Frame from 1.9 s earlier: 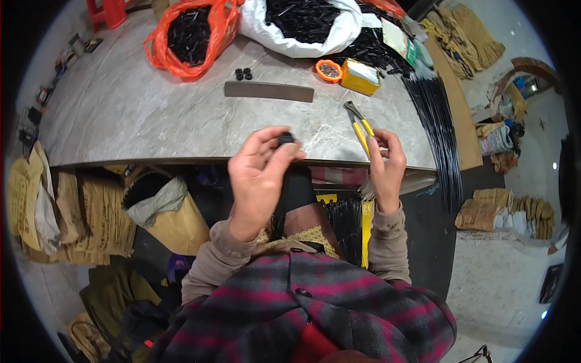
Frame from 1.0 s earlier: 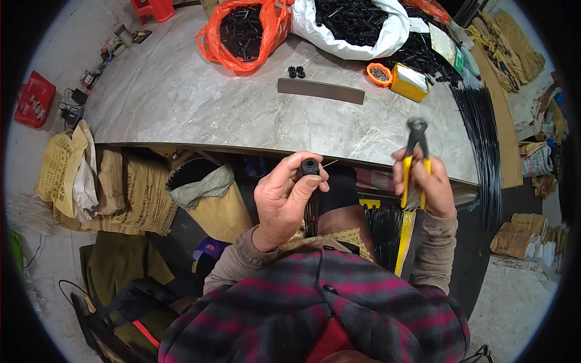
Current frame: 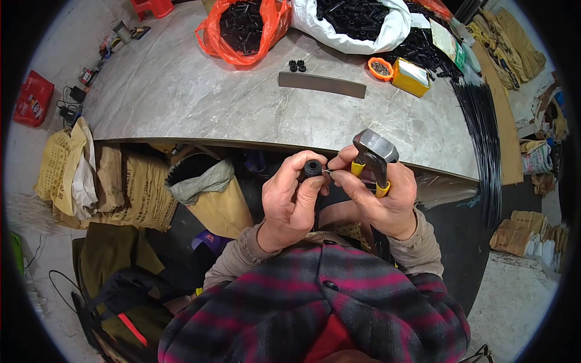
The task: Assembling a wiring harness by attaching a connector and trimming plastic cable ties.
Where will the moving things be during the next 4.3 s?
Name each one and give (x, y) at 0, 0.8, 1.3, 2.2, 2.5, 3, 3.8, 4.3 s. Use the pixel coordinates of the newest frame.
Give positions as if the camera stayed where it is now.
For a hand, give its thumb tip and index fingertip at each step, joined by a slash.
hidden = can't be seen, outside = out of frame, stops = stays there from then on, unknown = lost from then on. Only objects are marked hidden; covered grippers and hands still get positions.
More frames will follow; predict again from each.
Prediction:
yellow-handled end-cutting pliers: (374, 163) (365, 184) (366, 179) (315, 149) (294, 154) (357, 180) (351, 173) (350, 186)
black rod bundle with round connector and wire: (312, 169) (315, 169) (319, 170) (290, 141) (274, 143) (305, 165) (309, 159) (313, 157)
left hand: (320, 174)/(321, 158) (323, 178)/(324, 160) (327, 182)/(325, 160) (304, 152)/(292, 140) (291, 152)/(276, 140) (307, 175)/(307, 155) (316, 169)/(311, 148) (317, 167)/(318, 147)
right hand: (341, 176)/(347, 159) (370, 210)/(360, 183) (373, 201)/(374, 182) (319, 154)/(324, 118) (297, 164)/(291, 124) (351, 222)/(353, 177) (382, 190)/(382, 149) (363, 217)/(356, 198)

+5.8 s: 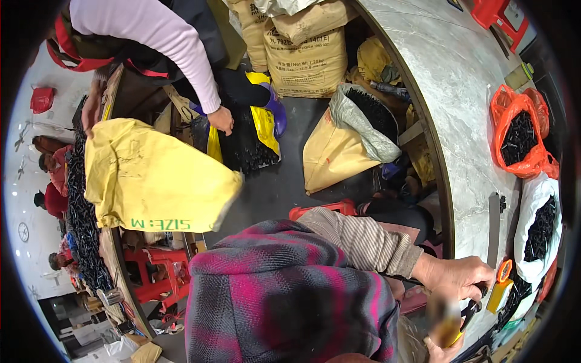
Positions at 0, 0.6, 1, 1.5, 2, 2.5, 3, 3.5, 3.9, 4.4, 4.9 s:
yellow-handled end-cutting pliers: (463, 319) (461, 303) (460, 301) (455, 309) (454, 319) (453, 319) (457, 324) (455, 318) (453, 315) stops
black rod bundle with round connector and wire: (481, 289) (476, 273) (479, 277) (477, 282) (474, 293) (473, 292) (476, 288) stops
left hand: (475, 302)/(481, 290) (473, 282)/(483, 276) (475, 281)/(484, 275) (472, 288)/(481, 280) (470, 299)/(476, 292) (469, 299)/(475, 293) (472, 293)/(479, 289) (471, 292)/(479, 285) (467, 295)/(477, 285) stops
right hand: (429, 335)/(455, 318) (450, 316)/(477, 313) (442, 317)/(474, 310) (432, 328)/(454, 311) (436, 338)/(458, 314) (438, 338)/(436, 326) (447, 341)/(442, 338) (439, 333)/(459, 315) (437, 325)/(472, 312) (443, 325)/(473, 310) (442, 325)/(474, 311)

